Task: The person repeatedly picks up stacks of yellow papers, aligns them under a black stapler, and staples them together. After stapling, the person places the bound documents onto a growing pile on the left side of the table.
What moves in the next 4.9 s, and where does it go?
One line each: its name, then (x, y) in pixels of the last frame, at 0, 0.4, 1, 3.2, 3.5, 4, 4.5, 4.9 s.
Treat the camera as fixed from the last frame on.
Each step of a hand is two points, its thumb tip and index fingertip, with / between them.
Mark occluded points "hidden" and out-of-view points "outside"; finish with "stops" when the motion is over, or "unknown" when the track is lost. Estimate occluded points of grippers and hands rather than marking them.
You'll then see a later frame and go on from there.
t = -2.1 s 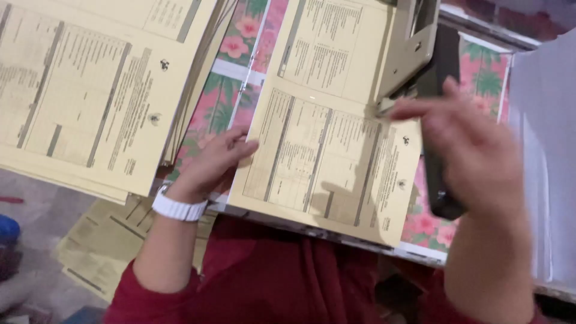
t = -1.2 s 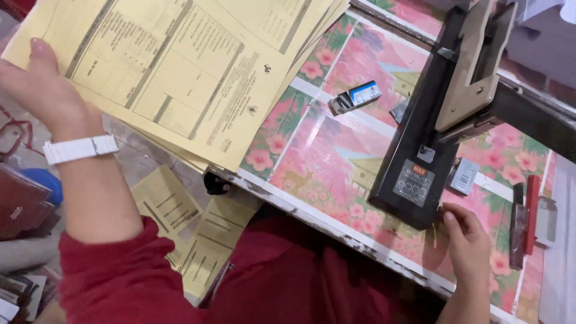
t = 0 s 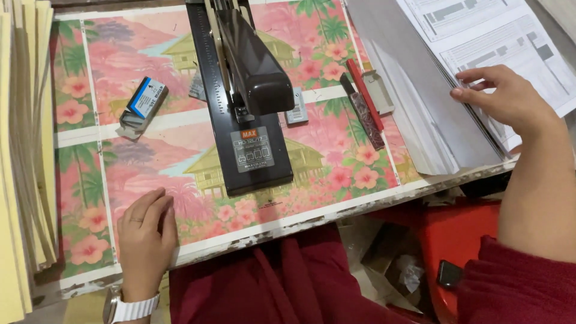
yellow-covered paper set: (486, 40) (481, 32) (483, 33) (394, 145) (284, 154) (291, 113) (118, 218) (259, 117)
left hand: (169, 208)/(171, 199) (169, 209)/(170, 199) (169, 209)/(168, 198) (222, 207)/(203, 181) (132, 235)/(98, 217) (158, 219)/(143, 207) (43, 297)/(33, 275) (199, 149)/(195, 139)
right hand: (453, 90)/(459, 79) (453, 91)/(459, 78) (457, 87)/(459, 79) (513, 152)/(545, 130) (403, 170)/(415, 152) (378, 172)/(388, 156) (218, 197)/(219, 189) (334, 131)/(335, 120)

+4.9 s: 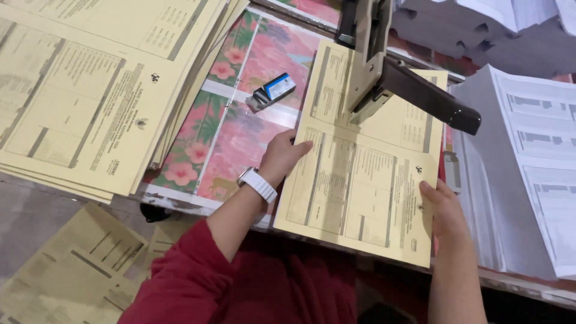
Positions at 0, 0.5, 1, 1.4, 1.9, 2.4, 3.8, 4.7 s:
yellow-covered paper set: (364, 144) (366, 138) (361, 141) (362, 142) (315, 126) (307, 121) (114, 64) (114, 64)
yellow-covered paper set: (544, 162) (544, 162) (544, 162) (544, 162) (544, 162) (544, 162) (544, 162) outside
black heavy-duty stapler: (378, 72) (378, 72) (377, 85) (373, 87) (375, 83) (377, 77) (368, 96) (368, 96)
left hand: (312, 145)/(306, 136) (318, 138)/(315, 135) (316, 133)/(315, 129) (314, 134)/(315, 126) (258, 121)/(259, 114) (263, 124)/(260, 123) (214, 184)/(222, 176) (239, 184)/(243, 180)
right hand: (419, 185)/(420, 177) (432, 171)/(440, 172) (415, 57)/(400, 63) (381, 91)/(383, 80) (405, 60)/(398, 57) (329, 134)/(335, 119) (398, 197)/(397, 188) (538, 198)/(537, 194)

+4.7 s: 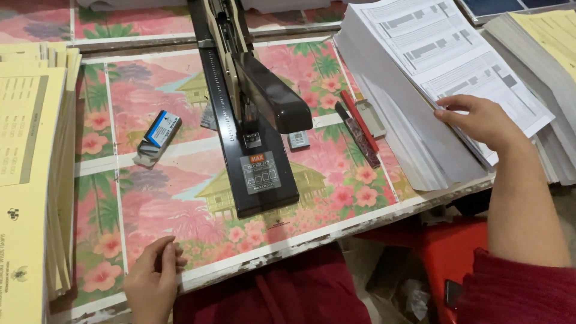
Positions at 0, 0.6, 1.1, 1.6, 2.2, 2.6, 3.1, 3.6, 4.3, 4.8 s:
yellow-covered paper set: (450, 72) (456, 69) (466, 63) (492, 123) (350, 134) (293, 125) (185, 221) (283, 134) (277, 130) (279, 131)
black heavy-duty stapler: (248, 103) (248, 103) (248, 103) (248, 103) (248, 103) (248, 103) (248, 103) (248, 103) (248, 103) (243, 80)
left hand: (169, 247)/(173, 240) (167, 246)/(171, 239) (164, 241)/(170, 236) (388, 194)/(376, 152) (190, 210)/(183, 207) (164, 227)/(158, 215) (100, 298)/(67, 267) (228, 160)/(219, 155) (218, 160)/(218, 154) (225, 155)/(218, 156)
right hand: (438, 113)/(438, 107) (449, 104)/(449, 105) (474, 79)/(472, 68) (553, 184)/(564, 186) (409, 181)/(413, 157) (368, 190)/(363, 178) (266, 222)/(261, 214) (342, 154)/(343, 144) (335, 152)/(336, 149) (249, 50)/(252, 56)

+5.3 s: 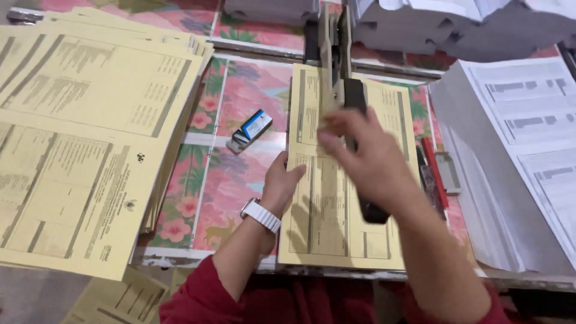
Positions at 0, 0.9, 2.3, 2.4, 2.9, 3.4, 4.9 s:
yellow-covered paper set: (347, 162) (303, 155) (93, 122) stops
black heavy-duty stapler: (342, 95) (342, 104) (335, 120) stops
left hand: (304, 164)/(300, 152) (250, 161)/(242, 153) (11, 243)/outside (74, 243)/(49, 229) (249, 238)/(244, 213) (249, 232)/(247, 206) (250, 231)/(247, 210)
right hand: (318, 137)/(321, 125) (305, 163)/(303, 149) (385, 238)/(379, 230) (385, 238)/(378, 230) (392, 237)/(391, 227) (373, 229)/(386, 209) (511, 183)/(533, 183)

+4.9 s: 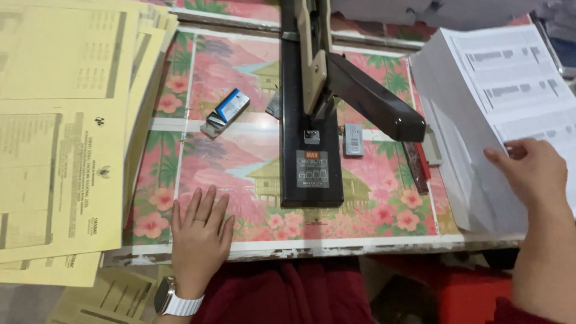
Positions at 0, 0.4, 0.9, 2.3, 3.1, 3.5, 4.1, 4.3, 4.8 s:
yellow-covered paper set: (517, 112) (546, 117) (558, 115) (564, 110) (537, 102) (536, 123) hidden (506, 275) (499, 205)
left hand: (232, 218)/(227, 197) (232, 216)/(230, 196) (232, 217)/(231, 197) (236, 216)/(234, 196) (233, 217)/(228, 197) (284, 189)/(288, 172) (420, 191)/(410, 152) (372, 158)/(355, 129) (296, 178)/(284, 149)
right hand: (488, 150)/(507, 149) (498, 152)/(508, 147) (505, 153)/(508, 149) (515, 135)/(508, 142) (504, 115)/(505, 119) unknown

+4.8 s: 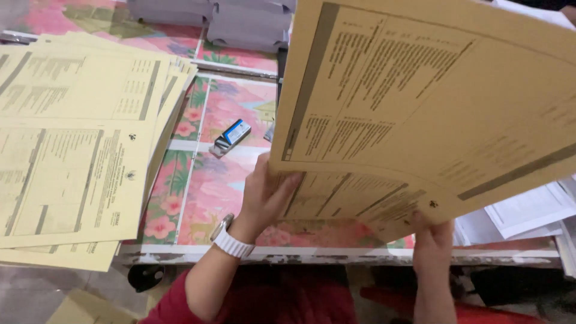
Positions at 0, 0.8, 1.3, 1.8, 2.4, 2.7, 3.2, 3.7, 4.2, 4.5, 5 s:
yellow-covered paper set: (405, 153) (239, 210) (321, 154) (321, 152) (311, 152) (311, 156) (275, 149) (265, 153) (111, 134) (64, 139) (134, 123)
black heavy-duty stapler: (311, 120) (311, 120) (311, 120) (311, 120) (309, 108) (311, 113) (311, 109) (317, 113) (307, 127) stops
left hand: (294, 175)/(286, 155) (187, 229)/(180, 215) (279, 164)/(278, 159) (280, 163)/(279, 160) (278, 159)/(277, 156) (276, 159)/(274, 150) (227, 160)/(225, 149) (229, 163)/(224, 157) (20, 150)/outside (113, 143)/(73, 122) (148, 187)/(139, 183)
right hand: (423, 215)/(438, 198) (311, 217)/(306, 216) (370, 178)/(367, 178) (372, 178)/(372, 178) (297, 114)/(307, 89) (287, 139)/(290, 122) (299, 112)/(298, 100) (285, 157)/(281, 140) (353, 141)/(354, 129) (329, 182)/(326, 178) (475, 166)/(471, 164)

